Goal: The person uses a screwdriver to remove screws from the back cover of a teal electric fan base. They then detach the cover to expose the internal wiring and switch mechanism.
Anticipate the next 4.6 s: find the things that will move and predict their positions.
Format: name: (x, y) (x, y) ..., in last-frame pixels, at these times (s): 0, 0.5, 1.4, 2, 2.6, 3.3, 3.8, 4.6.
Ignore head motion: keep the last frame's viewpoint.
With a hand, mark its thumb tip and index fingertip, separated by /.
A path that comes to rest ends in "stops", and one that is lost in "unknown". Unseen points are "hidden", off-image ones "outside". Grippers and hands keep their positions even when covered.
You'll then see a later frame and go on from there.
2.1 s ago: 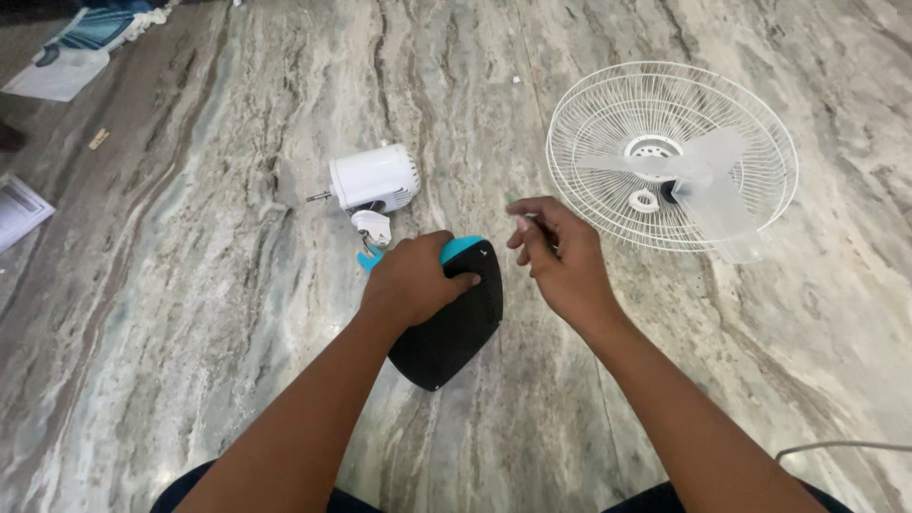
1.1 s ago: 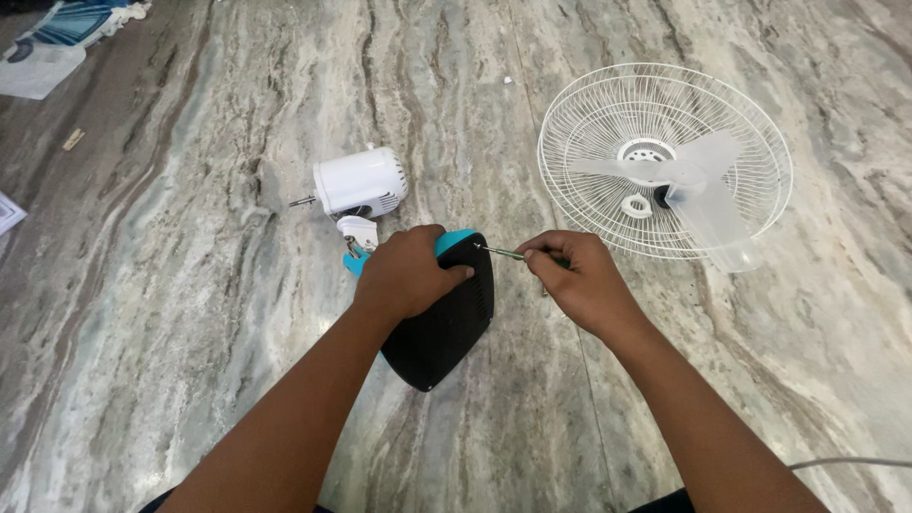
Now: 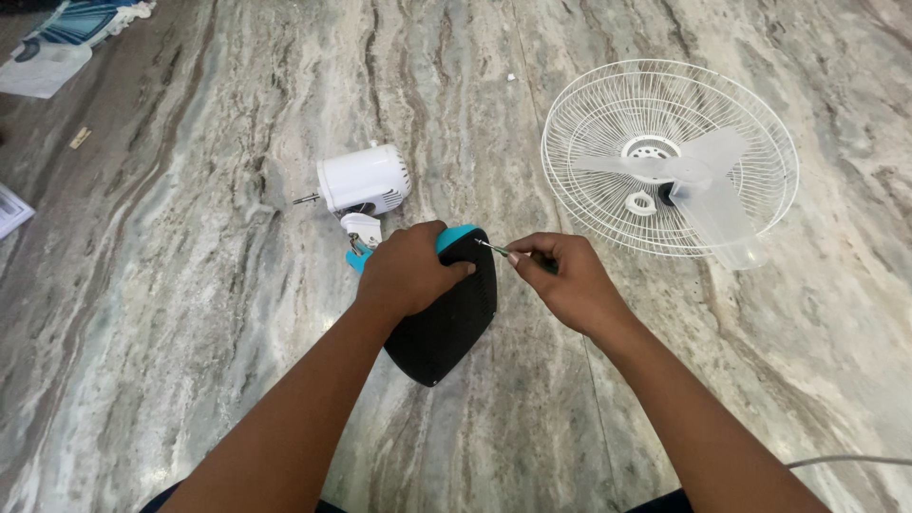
teal fan base with black cover and attached white motor: (439, 308) (438, 307) (434, 306) (435, 304) (438, 306) (435, 305) (435, 302) (424, 280)
green-handled screwdriver: (520, 258) (516, 256) (501, 245) (497, 248) (603, 269) (603, 263) (584, 258) (544, 285)
small silver screw: (435, 382) (435, 382) (435, 382) (435, 382) (435, 382) (435, 382) (435, 382) (427, 353)
left hand: (472, 274)/(444, 252) (471, 272)/(442, 250) (469, 271)/(441, 251) (467, 270)/(441, 249) (465, 273)/(439, 248) (464, 273)/(439, 245) (463, 271)/(436, 245) (448, 248)/(424, 220)
right hand: (510, 258)/(505, 255) (512, 266)/(519, 266) (475, 248)/(484, 241) (479, 248)/(488, 239) (590, 284)/(599, 283) (588, 279)/(597, 274) (565, 275)/(580, 270) (530, 299)/(538, 294)

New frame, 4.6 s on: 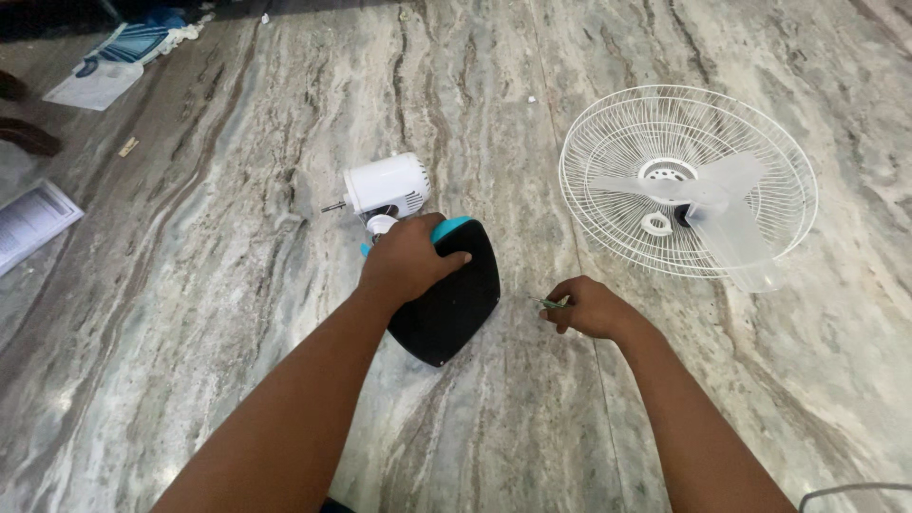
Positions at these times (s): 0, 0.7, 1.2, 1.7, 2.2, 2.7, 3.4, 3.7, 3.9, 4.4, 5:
teal fan base with black cover and attached white motor: (442, 292) (430, 268) (417, 247) (410, 235) (401, 228) (398, 229) (384, 217) (386, 216) (390, 215) (400, 223) (401, 225)
green-handled screwdriver: (557, 304) (504, 337) (486, 342) (490, 309) (474, 309) (467, 297) (456, 301) (456, 298) (452, 298) (460, 322) (446, 317)
small silver screw: (442, 362) (427, 339) (420, 317) (438, 303) (429, 299) (413, 312) (415, 306) (416, 305) (416, 301) (424, 314) (421, 315)
small silver screw: hidden (480, 277) (468, 252) (459, 239) (450, 225) (441, 212) (439, 199) (437, 212) stops
left hand: (466, 262)/(444, 235) (454, 236)/(434, 208) (442, 212)/(418, 185) (389, 283)/(328, 247) (425, 302)/(401, 274) (395, 287)/(387, 279) (384, 280)/(375, 268) (386, 281)/(379, 270) (388, 281)/(382, 269) (399, 287)/(392, 275) (398, 288)/(394, 283)
right hand: (543, 316)/(551, 312) (496, 347)/(504, 343) (477, 352)/(483, 345) (492, 315)/(486, 308) (482, 315)/(476, 302) (480, 292)/(476, 295) (469, 296)/(466, 297) (467, 299)/(464, 293) (458, 304)/(458, 296) (443, 314)/(444, 327) (445, 325)/(441, 315)

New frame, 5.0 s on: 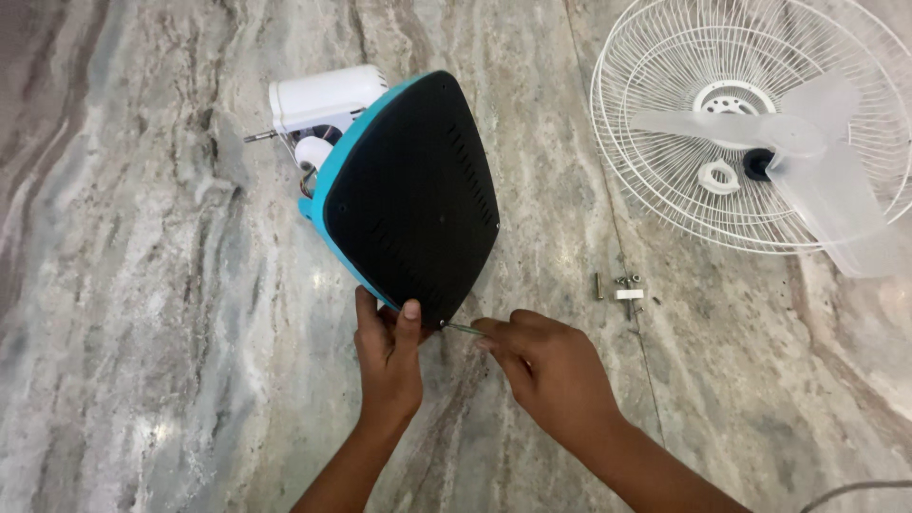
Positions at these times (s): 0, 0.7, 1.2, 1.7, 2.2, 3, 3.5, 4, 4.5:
green-handled screwdriver: (482, 333) (482, 340) (486, 345) (492, 353) (497, 348) (494, 345) (483, 339) stops
left hand: (412, 300)/(402, 282) (414, 301)/(405, 288) (417, 306)/(410, 299) (414, 309)/(407, 292) (418, 302)/(410, 291) (415, 301)/(408, 288) (419, 301)/(408, 296) stops
right hand: (483, 348)/(474, 330) (476, 357)/(473, 334) (494, 358)/(477, 341) (491, 358)/(484, 356) (491, 358)/(482, 342) (485, 355)/(481, 341) (486, 351)/(480, 341) (485, 352)/(478, 340) (486, 353)/(485, 348)

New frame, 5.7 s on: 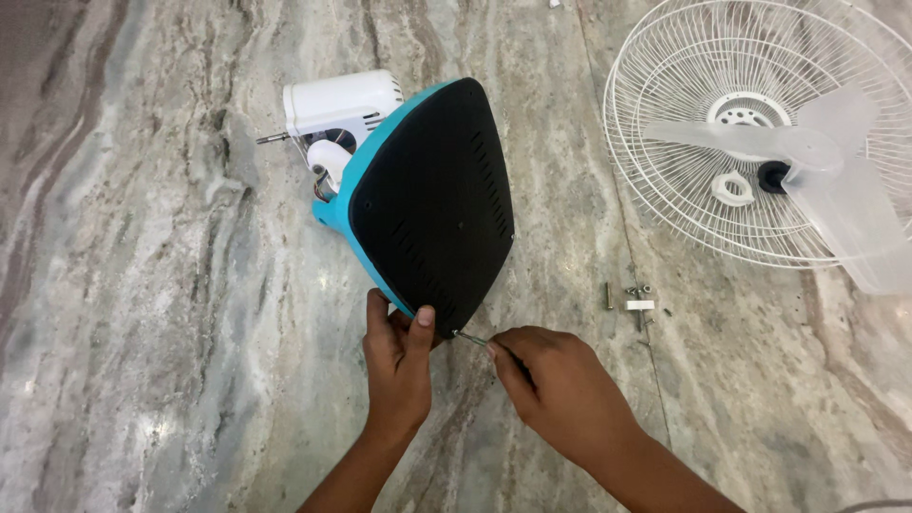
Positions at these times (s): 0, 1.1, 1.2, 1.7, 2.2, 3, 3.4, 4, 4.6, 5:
right hand: (492, 355)/(491, 355) (493, 357)/(495, 362) (496, 359)/(490, 354) (502, 365)/(488, 346) (496, 368)/(487, 352) (488, 369)/(479, 333) (497, 367)/(483, 346) (496, 362)/(482, 340) (491, 367)/(477, 343) (492, 360)/(486, 355)

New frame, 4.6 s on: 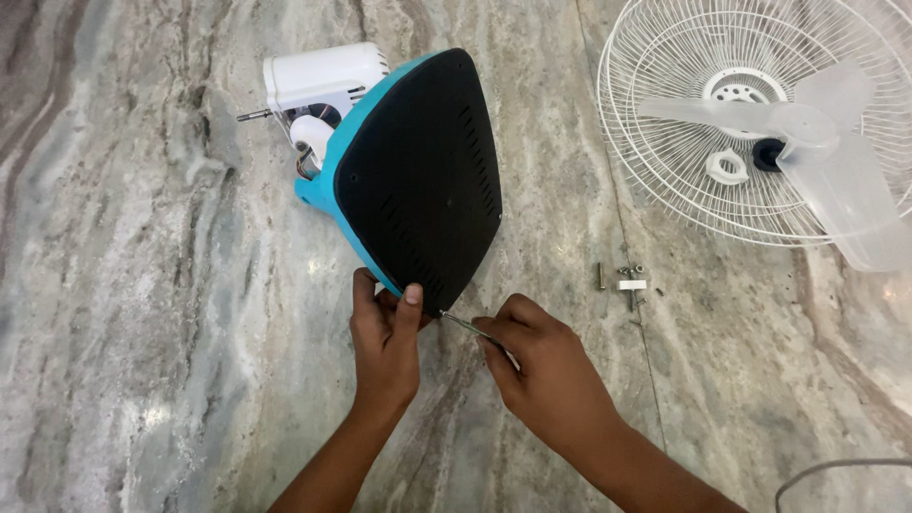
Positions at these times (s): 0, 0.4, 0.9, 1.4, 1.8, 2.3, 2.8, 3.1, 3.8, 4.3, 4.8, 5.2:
teal fan base with black cover and attached white motor: (412, 181) (412, 181) (412, 181) (415, 179) (414, 181) (416, 178) (417, 178) (435, 189) (414, 177) (332, 182) (301, 169) (334, 176)
green-handled screwdriver: (480, 332) (481, 330) (480, 329) (480, 328) (490, 335) (490, 329) (498, 308) (508, 321) (645, 237) (661, 269) (643, 220) (556, 259)
small silver screw: (443, 313) (443, 312) (443, 312) (443, 311) (443, 312) (446, 310) (448, 310) (474, 321) hidden hidden hidden hidden
small silver screw: (500, 217) (500, 217) (500, 217) (500, 217) (500, 217) (500, 217) (500, 217) (500, 217) (501, 210) (448, 236) (448, 219) (473, 208)
left hand: (414, 281)/(405, 281) (415, 282)/(405, 281) (415, 281)/(406, 281) (417, 281)/(405, 279) (417, 280)/(404, 282) (418, 280)/(406, 277) (421, 282)/(409, 280) (445, 296)/(430, 290) (422, 284)/(413, 276) (289, 275)/(313, 256) (269, 276)/(314, 249) (349, 256)/(354, 245)
right hand: (483, 348)/(469, 324) (483, 341)/(478, 336) (478, 343)/(477, 340) (478, 343)/(477, 339) (483, 346)/(475, 325) (484, 342)/(479, 324) (483, 335)/(488, 326) (478, 342)/(486, 323) (617, 253)/(620, 248) (659, 294)/(664, 291) (636, 244)/(628, 218) (546, 271)/(541, 245)

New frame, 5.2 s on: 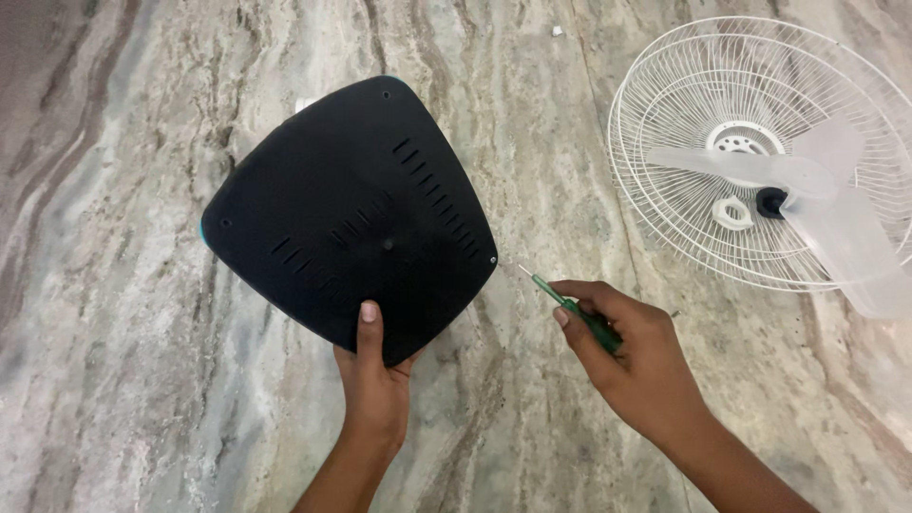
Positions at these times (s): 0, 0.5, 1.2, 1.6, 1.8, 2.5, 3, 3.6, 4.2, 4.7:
teal fan base with black cover and attached white motor: (352, 221) (377, 232) (390, 237) (391, 240) (395, 243) (390, 240) (402, 248) (401, 246) (396, 242) (390, 240)
green-handled screwdriver: (570, 306) (572, 308) (571, 313) (545, 301) (544, 300) (553, 306) (548, 306) (557, 308) (539, 300) (546, 309)
small silver screw: (493, 259) (513, 276) (518, 284) stops
left hand: (366, 300)/(367, 286) (386, 313)/(366, 300) (396, 316)/(371, 302) (399, 317)/(380, 307) (401, 320)/(387, 307) (399, 319)/(371, 308) (408, 320)/(387, 313) (409, 321)/(395, 313) (404, 318)/(386, 308) (400, 318)/(379, 309)
right hand: (560, 319)/(554, 292) (562, 318)/(553, 302) (558, 313)/(551, 304) (556, 325)/(543, 297) (558, 328)/(544, 296) (551, 314)/(552, 299) (556, 322)/(551, 305) (551, 315)/(552, 314) (554, 321)/(543, 304) (544, 314)/(541, 318)

